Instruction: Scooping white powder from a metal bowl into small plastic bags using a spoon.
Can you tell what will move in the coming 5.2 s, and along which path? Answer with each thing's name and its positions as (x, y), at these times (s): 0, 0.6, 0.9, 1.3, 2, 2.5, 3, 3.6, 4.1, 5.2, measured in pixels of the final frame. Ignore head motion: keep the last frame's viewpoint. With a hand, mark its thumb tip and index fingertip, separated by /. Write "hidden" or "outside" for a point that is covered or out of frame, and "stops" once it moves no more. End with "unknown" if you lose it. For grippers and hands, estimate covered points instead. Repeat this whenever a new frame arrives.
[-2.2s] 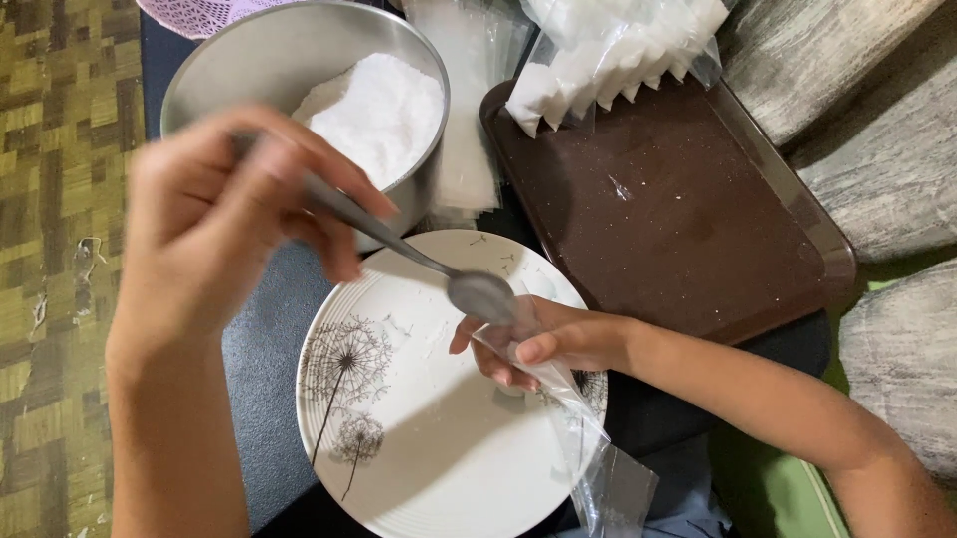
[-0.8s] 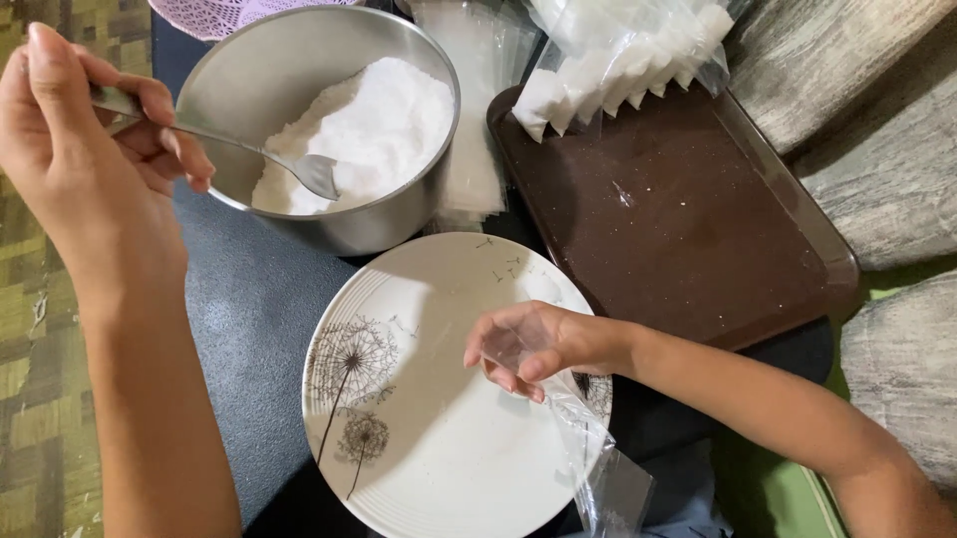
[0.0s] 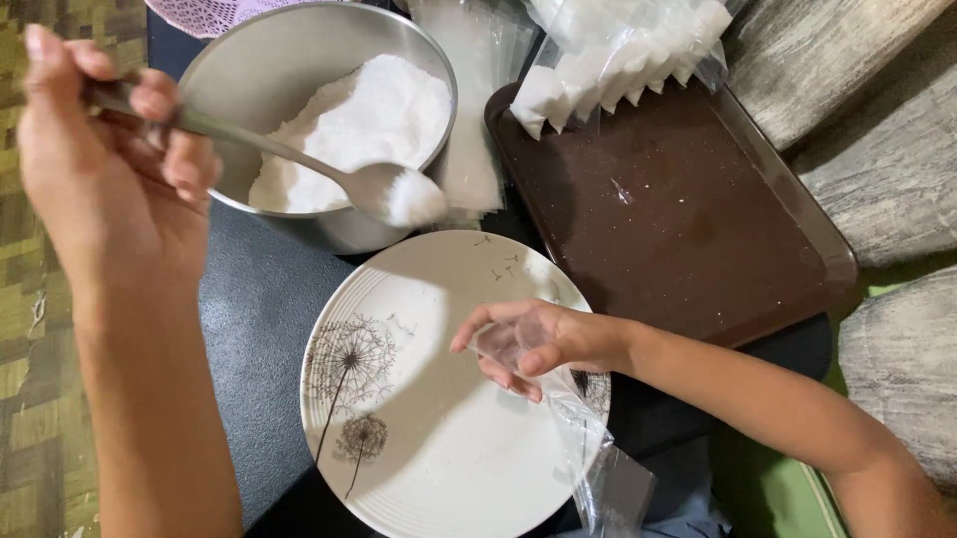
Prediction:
metal spoon: (278, 151) (398, 227) (441, 259) (366, 209) (239, 84) (267, 103) (268, 89) (274, 104) (280, 93) (232, 121)
left hand: (32, 42)/(104, 72) (264, 85)/(312, 150) (353, 135)/(393, 194) (182, 78)/(267, 131) (142, 54)/(203, 61) (207, 85)/(243, 72) (195, 81)/(236, 81) (214, 96)/(249, 93) (194, 84)/(253, 88) (74, 80)/(164, 101)

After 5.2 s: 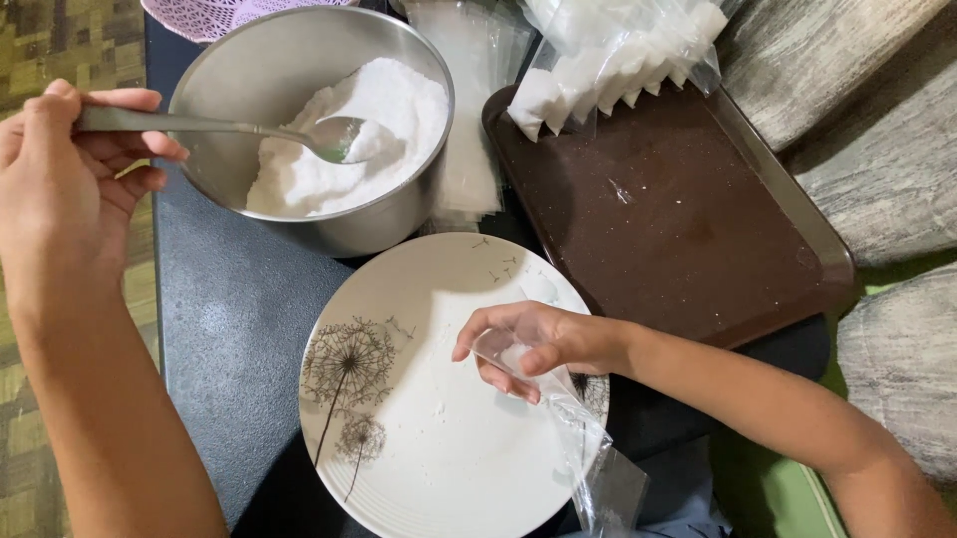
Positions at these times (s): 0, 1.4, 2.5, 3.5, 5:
metal spoon: (227, 127) (422, 264) (445, 299) (248, 125) (195, 118)
left hand: (68, 88)/(159, 107) (341, 171)/(400, 224) (416, 295)/(455, 294) (117, 59)/(174, 96) (9, 79)/(62, 80)
right hand: (522, 367)/(459, 364) (543, 324)/(461, 358) (532, 274)/(463, 365) (531, 297)/(467, 367) (540, 297)/(466, 364)

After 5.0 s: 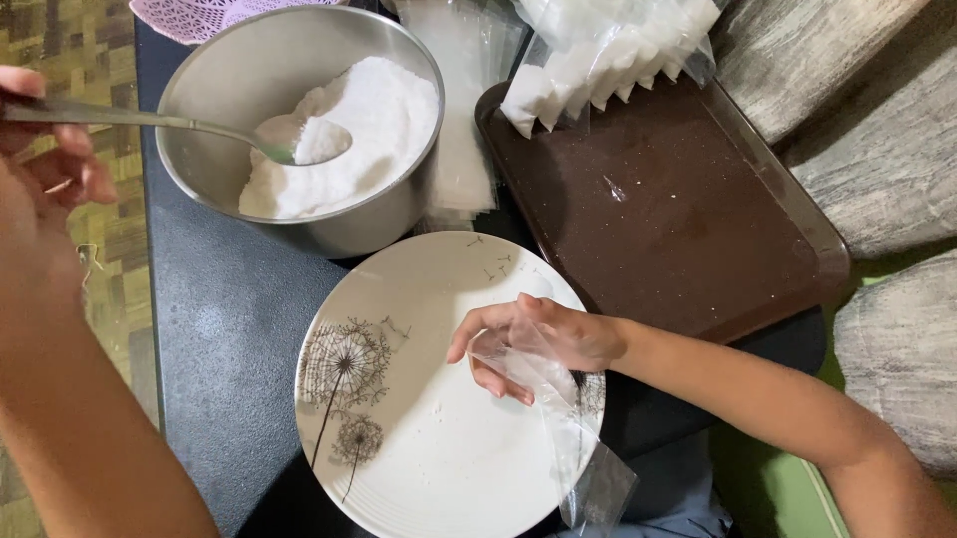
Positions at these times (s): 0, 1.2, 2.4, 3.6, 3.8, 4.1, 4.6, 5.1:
metal spoon: (179, 123) (424, 283) (236, 127) (293, 194) (350, 227) (395, 257) (420, 278) (220, 159)
left hand: outside/(43, 87) (374, 238)/(419, 261) (107, 72)/(164, 101) (124, 89)/(174, 132) (210, 110)/(253, 157) (309, 171)/(350, 214) (356, 223)/(411, 235) outside/(68, 86)

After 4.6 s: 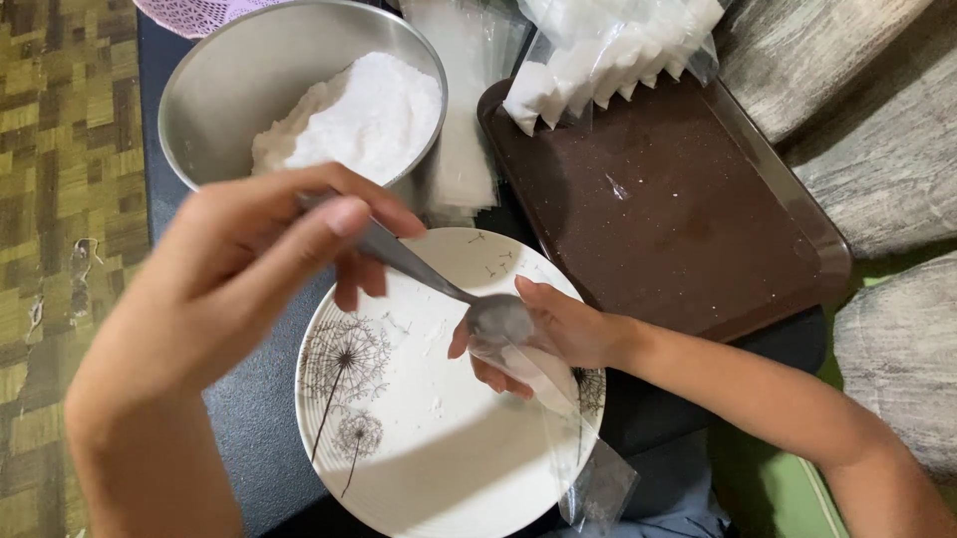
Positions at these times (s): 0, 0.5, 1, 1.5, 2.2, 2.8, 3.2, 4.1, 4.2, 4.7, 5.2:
metal spoon: (422, 272) (222, 152) (187, 121) (234, 122) (215, 129) (184, 116) (218, 144) (371, 228) (386, 240) (423, 283) (460, 341)
left hand: (359, 216)/(413, 230) outside/(70, 78) outside/(58, 83) (116, 55)/(173, 100) (56, 63)/(125, 94) outside/(51, 86) (17, 55)/(63, 90) (274, 118)/(312, 177) (295, 130)/(335, 188) (384, 222)/(419, 269) (450, 355)/(507, 339)

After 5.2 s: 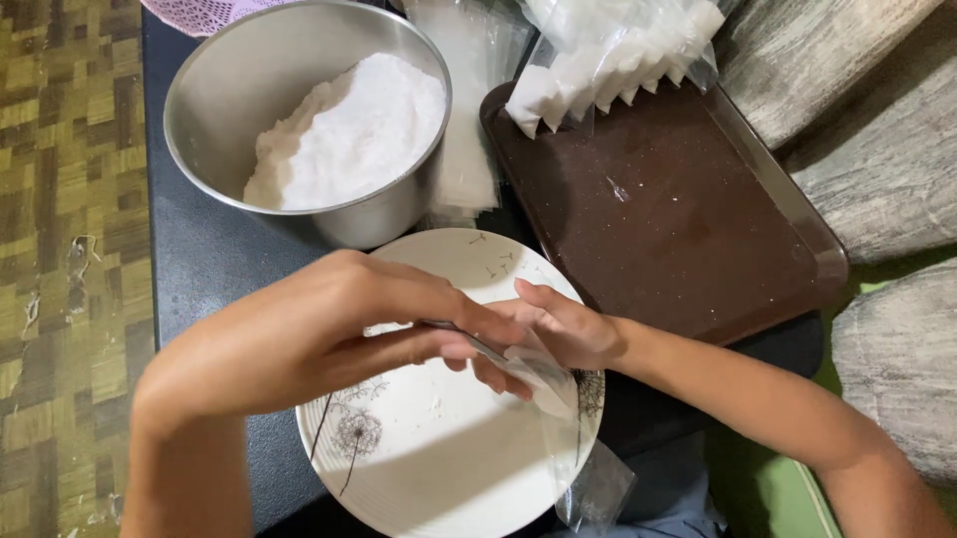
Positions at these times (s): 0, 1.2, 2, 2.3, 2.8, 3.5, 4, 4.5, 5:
metal spoon: (476, 342) (442, 303) (215, 83) (239, 97) (260, 123) (233, 116) (342, 225) (420, 269) (417, 264)
left hand: (467, 357)/(521, 341) (398, 273)/(441, 284) (14, 47)/(92, 53) (149, 56)/(196, 71) (128, 52)/(196, 102) (36, 61)/(97, 88) (192, 89)/(241, 150) (331, 168)/(380, 229) (325, 181)/(388, 206)

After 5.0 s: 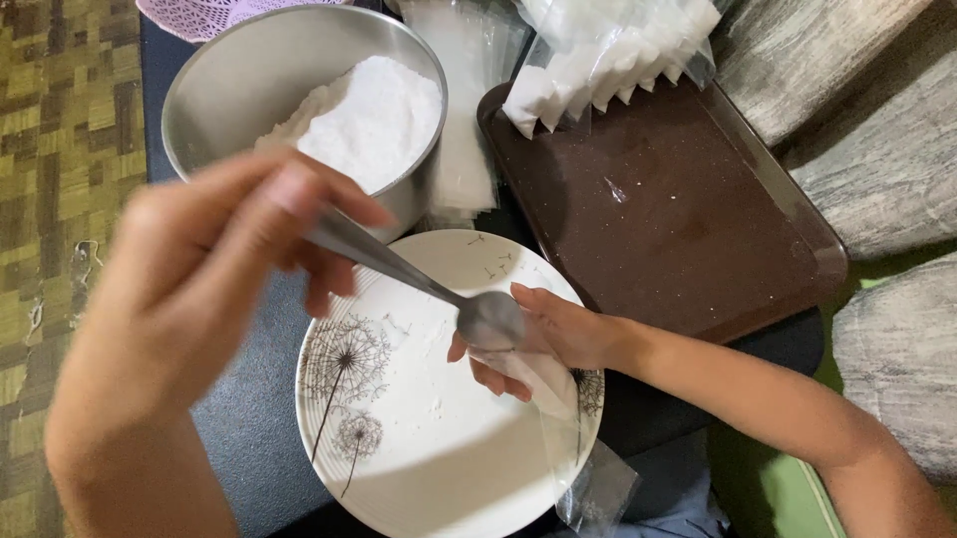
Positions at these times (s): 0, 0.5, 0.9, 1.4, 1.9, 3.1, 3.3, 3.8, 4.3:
metal spoon: (404, 271) (207, 86) (239, 116) (237, 134) (200, 128) (406, 281) (449, 306) (467, 317) (464, 328)
left hand: (309, 189)/(374, 213) (20, 55)/(120, 60) (141, 76)/(199, 90) (95, 69)/(189, 104) (13, 76)/(101, 97) (304, 179)/(370, 234) (400, 248)/(455, 280) (428, 283)/(469, 306) (425, 305)/(480, 322)

